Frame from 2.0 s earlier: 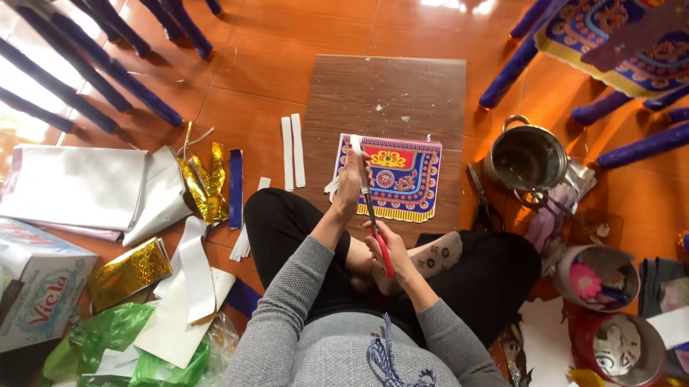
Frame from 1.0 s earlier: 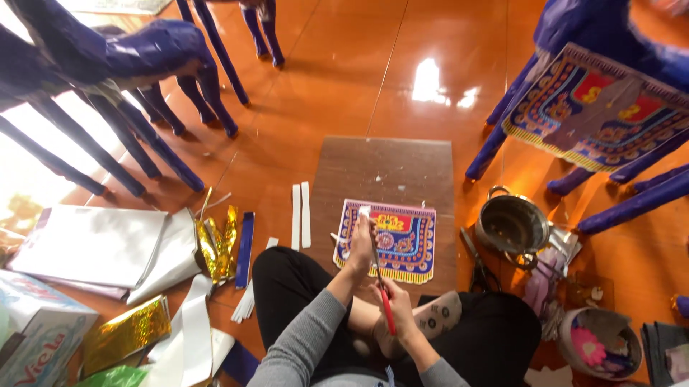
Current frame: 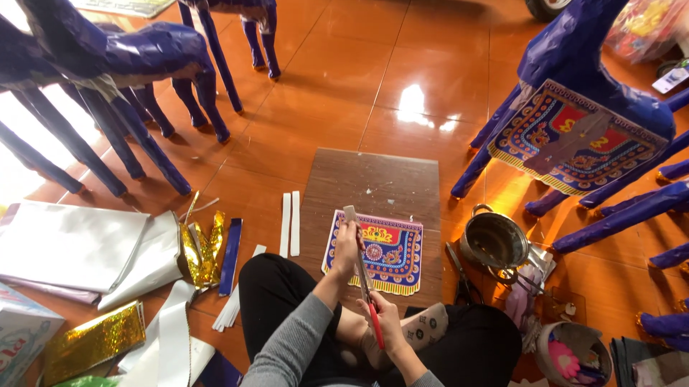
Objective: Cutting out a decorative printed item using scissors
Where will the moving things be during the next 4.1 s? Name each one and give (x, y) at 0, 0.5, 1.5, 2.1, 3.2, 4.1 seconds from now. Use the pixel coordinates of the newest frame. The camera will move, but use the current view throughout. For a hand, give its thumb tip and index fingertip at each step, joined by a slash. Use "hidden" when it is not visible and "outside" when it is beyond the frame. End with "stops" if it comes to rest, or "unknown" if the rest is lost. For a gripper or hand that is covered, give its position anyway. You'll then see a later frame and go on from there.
red-handled scissors: (369, 298) (371, 296) (378, 294) (380, 295) (404, 289) (409, 294)
white paper strip: (351, 220) (367, 234) (375, 261) (380, 266) (316, 243) (285, 252)
left hand: (352, 223)/(361, 229) (356, 223)/(368, 239) (374, 236)/(371, 237) (377, 250)/(376, 253) (322, 237)/(312, 234) (282, 260)/(284, 254)
right hand: (356, 301)/(365, 309) (359, 298)/(364, 301) (363, 296)/(368, 295) (368, 293)/(370, 292) (393, 286)/(395, 291) (402, 288)/(401, 281)

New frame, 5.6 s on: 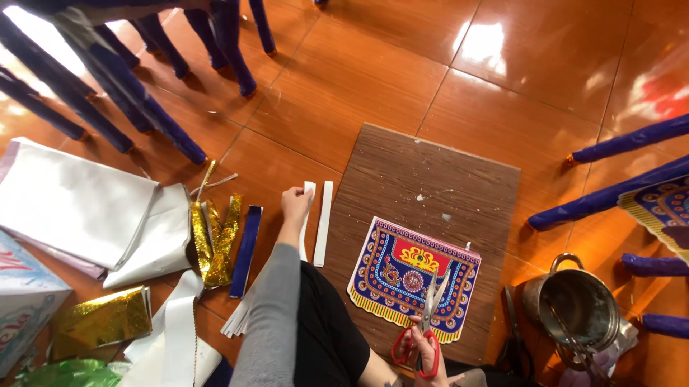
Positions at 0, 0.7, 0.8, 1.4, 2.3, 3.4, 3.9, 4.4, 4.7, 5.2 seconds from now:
red-handled scissors: (425, 325) (409, 386) outside outside outside (483, 364) (432, 349) outside outside (385, 377)
white paper strip: (306, 213) (364, 279) (373, 290) (370, 369) (376, 373) (396, 362) (346, 295) (339, 287) (355, 289) (372, 295)
left hand: (311, 191)/(310, 194) (357, 273)/(359, 272) (365, 286)/(368, 285) (379, 357)/(393, 321) (399, 381)/outside (369, 369)/(367, 373) (342, 289)/(364, 282) (337, 278)/(353, 279) (355, 288)/(372, 293) (363, 293)/(385, 301)
right hand: (414, 325)/(412, 317) outside/(386, 382) outside outside outside (457, 370)/(466, 343) (416, 357)/(414, 338) outside/(363, 386) outside/(359, 381) (368, 376)/(369, 375)

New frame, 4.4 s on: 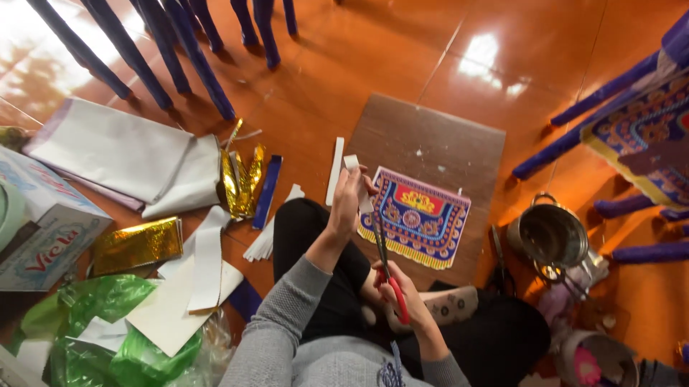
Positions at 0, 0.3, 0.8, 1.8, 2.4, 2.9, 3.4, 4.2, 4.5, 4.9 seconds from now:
red-handled scissors: (388, 272) (383, 267) (389, 271) (387, 271) (392, 266) (394, 262) (394, 260) (401, 261) (400, 258) (419, 249)
white paper strip: (355, 175) (367, 182) (381, 185) (370, 203) (382, 221) (390, 237) (384, 242) (394, 245) (394, 244) (408, 231)
left hand: (354, 166)/(367, 172) (368, 180)/(381, 189) (374, 183)/(391, 193) (364, 169)/(377, 179) (377, 182)/(382, 187) (390, 199)/(390, 204) (388, 200)/(386, 202) (404, 215)/(398, 221) (401, 216)/(397, 219) (404, 242)/(399, 245)
right hand: (381, 285)/(371, 270) (372, 278)/(368, 265) (375, 269)/(376, 270) (374, 273)/(386, 282) (380, 263)/(379, 268) (383, 258)/(380, 261) (381, 258)/(383, 264) (388, 257)/(387, 262) (387, 257)/(386, 260) (415, 250)/(402, 246)

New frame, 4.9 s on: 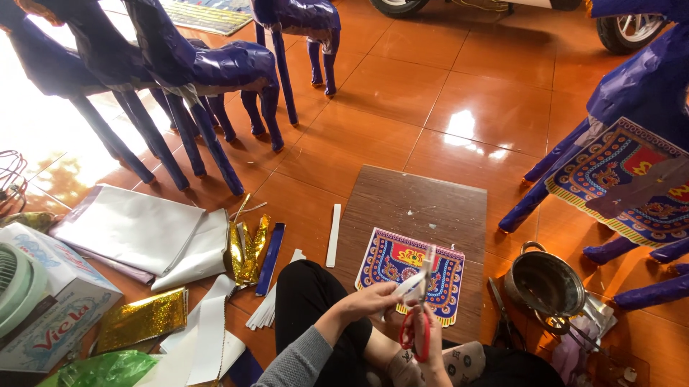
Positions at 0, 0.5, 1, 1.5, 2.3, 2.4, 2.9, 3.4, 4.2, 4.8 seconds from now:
red-handled scissors: (420, 305) (399, 313) (394, 314) (394, 318) (396, 321) (396, 320) (396, 322) (396, 320) (396, 318) (397, 326)
white paper strip: (407, 287) (397, 254) (374, 233) (385, 238) (384, 215) (388, 219) (385, 225) (383, 238) (390, 281) (392, 282)
left hand: (404, 298)/(400, 302) (388, 233)/(393, 248) (380, 220)/(389, 233) (383, 231)/(397, 245) (384, 226)/(393, 240) (384, 234)/(397, 250) (380, 238)/(392, 252) (383, 235)/(391, 249) (386, 245)/(385, 259) (391, 247)/(389, 249)
right hand: (416, 307)/(404, 304) (398, 322)/(381, 315) (387, 320)/(378, 310) (382, 321)/(380, 308) (382, 322)/(385, 325) (382, 319)/(384, 319) (381, 319)/(386, 325) (381, 318)/(387, 322) (385, 316)/(387, 324) (383, 323)/(385, 319)

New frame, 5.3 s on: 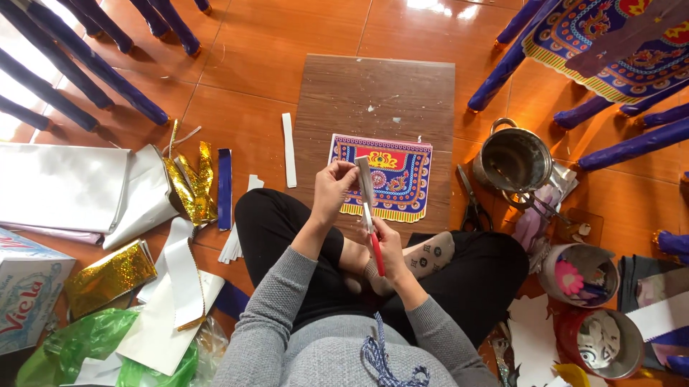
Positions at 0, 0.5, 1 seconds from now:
red-handled scissors: (372, 230) (373, 229) (389, 235)
white paper strip: (365, 196) (364, 195) (302, 179)
left hand: (361, 168)/(359, 168) (358, 167)/(358, 169) (270, 172)/(268, 174)
right hand: (359, 229)/(362, 224) (358, 228)/(364, 227) (374, 231)/(373, 221)

